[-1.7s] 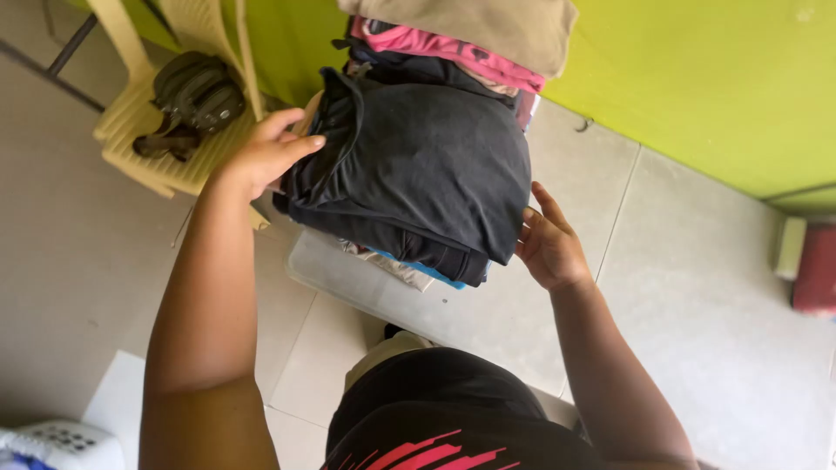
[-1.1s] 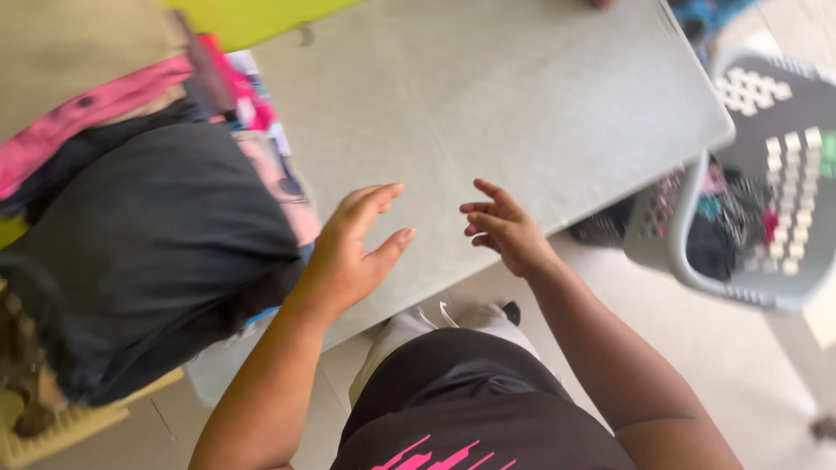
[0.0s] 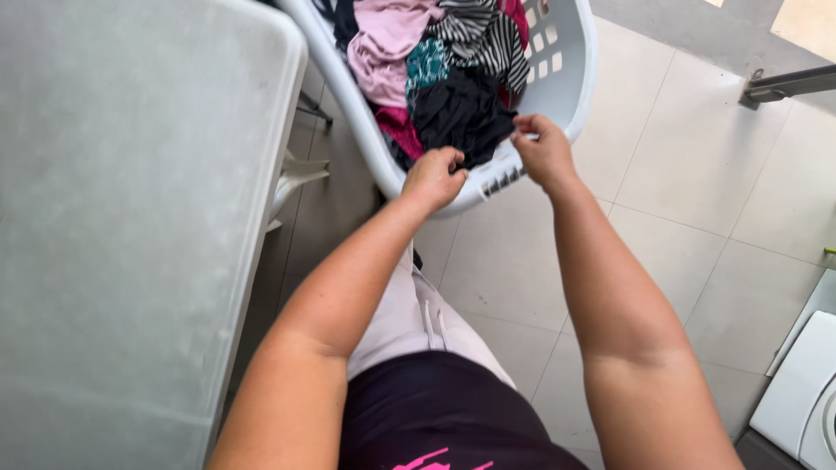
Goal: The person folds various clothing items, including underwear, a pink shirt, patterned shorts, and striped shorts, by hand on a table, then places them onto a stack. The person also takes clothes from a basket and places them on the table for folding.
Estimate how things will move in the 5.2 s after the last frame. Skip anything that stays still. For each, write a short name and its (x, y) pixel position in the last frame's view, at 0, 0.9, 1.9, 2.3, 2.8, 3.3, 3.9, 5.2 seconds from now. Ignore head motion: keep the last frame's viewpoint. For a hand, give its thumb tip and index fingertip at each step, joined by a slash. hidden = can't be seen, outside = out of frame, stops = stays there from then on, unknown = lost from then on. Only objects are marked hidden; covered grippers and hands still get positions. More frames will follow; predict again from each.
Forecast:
black Dickies boxer briefs: (461, 117) (492, 127) (132, 337) outside outside outside outside outside
left hand: (468, 171)/(462, 155) (443, 153)/(446, 125) outside outside outside outside outside (101, 370)/(90, 359)
right hand: (513, 136)/(515, 121) (567, 97)/(545, 90) (190, 303)/(153, 299) outside outside outside outside (138, 347)/(102, 319)

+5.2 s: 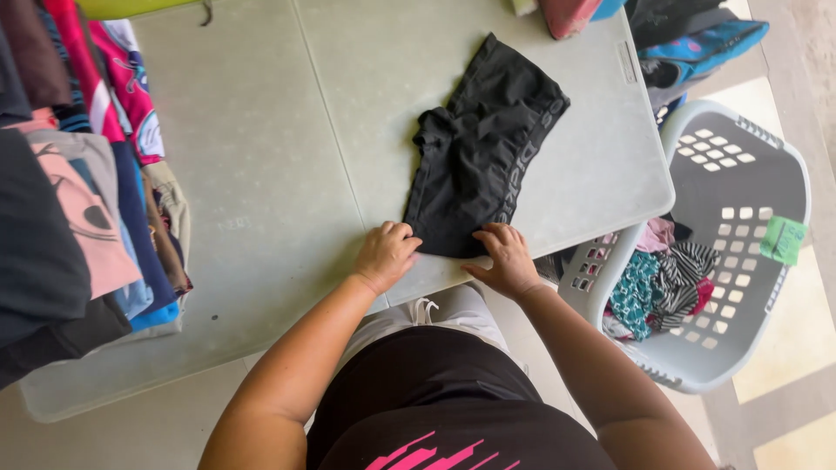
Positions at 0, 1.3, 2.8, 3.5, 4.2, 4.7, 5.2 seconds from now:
black Dickies boxer briefs: (481, 150) (511, 169) (357, 242) outside outside outside outside
left hand: (414, 256)/(418, 245) (493, 129)/(495, 121) (326, 230)/(162, 229) outside outside outside (358, 263)/(349, 211)
right hand: (469, 265)/(479, 236) (555, 167)/(551, 158) (369, 184)/(351, 170) outside outside (44, 302)/outside (501, 362)/(519, 337)

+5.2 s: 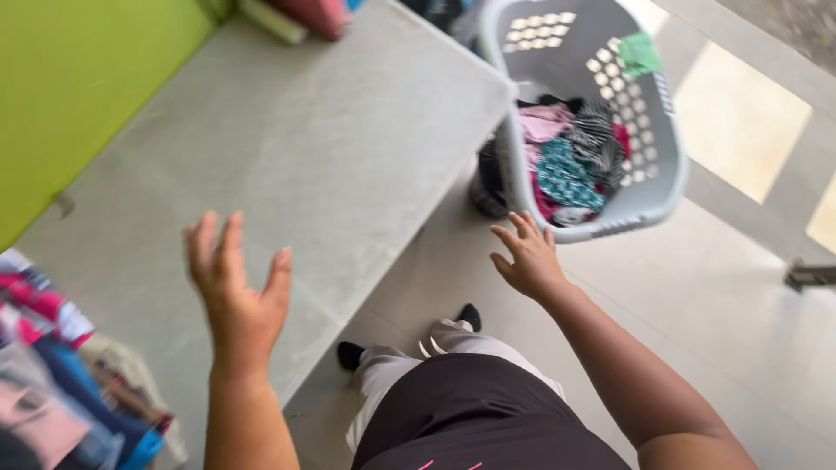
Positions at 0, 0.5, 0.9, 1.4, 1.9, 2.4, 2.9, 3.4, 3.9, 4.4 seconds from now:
teal patterned shirt: (567, 175) (567, 175) (620, 189) (642, 177) (722, 95) (610, 114) (459, 183) (395, 183) (226, 73) (304, 149)
left hand: (287, 256)/(238, 220) (638, 186)/(636, 159) (622, 216)/(615, 203) (654, 209)/(642, 171) (790, 49)/(793, 45) (553, 18)/(569, 27) (458, 168)/(470, 129) (350, 281)/(339, 278) (63, 188)/(2, 166) (349, 252)/(351, 241)
right hand: (494, 259)/(494, 229) (672, 221)/(677, 203) (644, 219)/(640, 212) (646, 203)/(654, 201) (731, 139)/(736, 126) (717, 71)/(710, 55) (538, 164)/(474, 88) (387, 108)/(383, 94) outside (408, 83)/(390, 91)

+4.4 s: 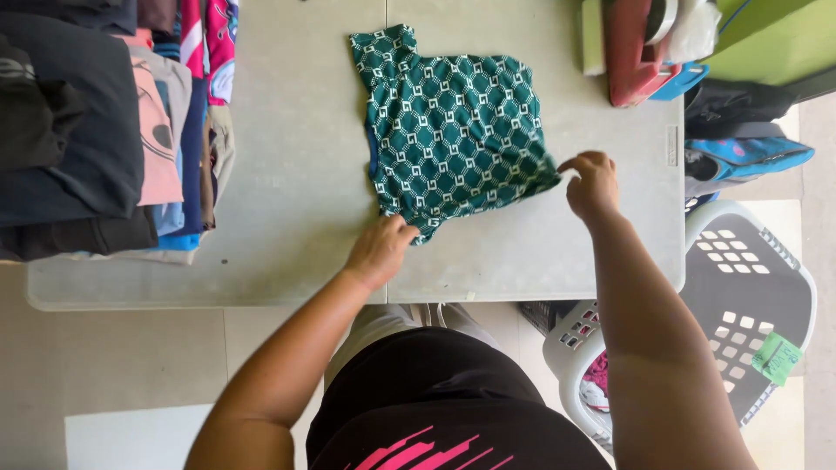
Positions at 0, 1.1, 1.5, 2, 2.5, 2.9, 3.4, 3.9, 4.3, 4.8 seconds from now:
teal patterned shirt: (457, 134) (442, 145) (444, 152) (442, 145) (455, 181) (441, 193) (432, 182) (437, 193) (445, 151) (448, 157)
left hand: (404, 239)/(414, 233) (387, 274)/(390, 262) (389, 293)/(390, 283) (371, 188)/(350, 183) (422, 271)/(413, 228) (367, 123)/(348, 99) (366, 113)/(369, 103) (388, 174)/(394, 167) (395, 223)/(389, 201) (379, 223)/(391, 215)
right hand: (578, 181)/(560, 173) (439, 257)/(431, 241) (439, 265)/(433, 259) (443, 205)/(444, 193) (480, 262)/(490, 228) (444, 141)/(447, 142) (418, 127)/(421, 113) (466, 213)/(472, 192) (479, 155)/(463, 123) (470, 265)/(468, 238)

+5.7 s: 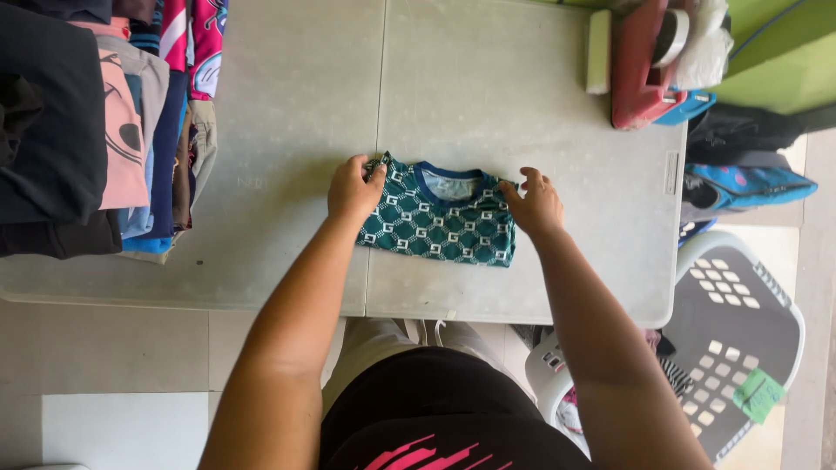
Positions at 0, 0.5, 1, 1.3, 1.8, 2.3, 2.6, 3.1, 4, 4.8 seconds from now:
teal patterned shirt: (439, 215) (432, 219) (51, 160) outside outside (32, 175) stops
black and white striped garment: (674, 376) (674, 376) (674, 376) (674, 376) (674, 376) (674, 376) (674, 376) (674, 376) outside outside
left hand: (383, 167)/(364, 158) (356, 216)/(338, 211) outside outside outside outside (466, 385)/(492, 356) outside/(619, 464) outside/(590, 469) outside
right hand: (504, 184)/(525, 173) (498, 212)/(500, 205) (160, 86)/(146, 62) outside outside (338, 318)/(368, 281) (502, 449)/(542, 434) outside outside outside

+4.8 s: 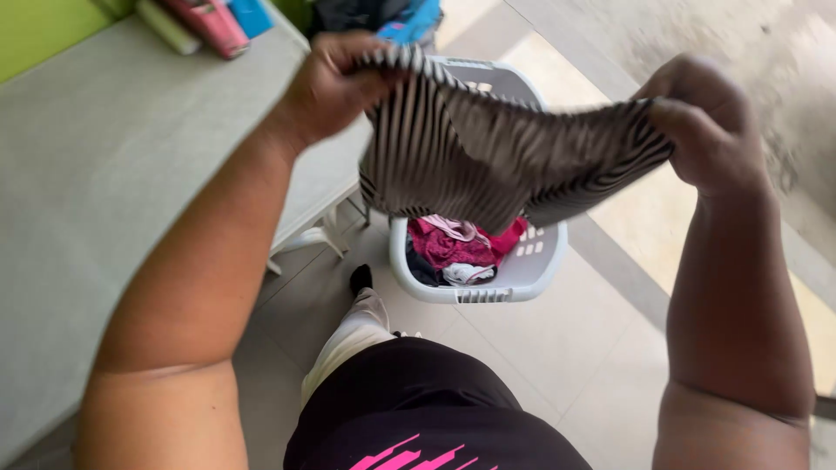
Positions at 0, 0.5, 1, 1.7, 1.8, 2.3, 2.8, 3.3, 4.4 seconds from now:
black and white striped garment: (490, 150) (254, 154) (258, 199) (70, 65) (118, 105) (188, 196) (246, 177) (235, 197) (291, 193)
left hand: (399, 82)/(405, 71) (98, 193)/(96, 190) (113, 298)/(124, 292) outside (52, 248)/(58, 230) (163, 309)/(156, 287) (217, 256)/(221, 250) (182, 282)/(183, 280) (205, 233)/(194, 242)
right hand: (668, 106)/(661, 106) (316, 77)/outside (170, 13)/(191, 36) (206, 87)/(182, 48) (241, 134)/(223, 107) (280, 215)/(264, 205) (275, 165)/(259, 141) (310, 247)/(294, 240) (294, 151)/(297, 144)

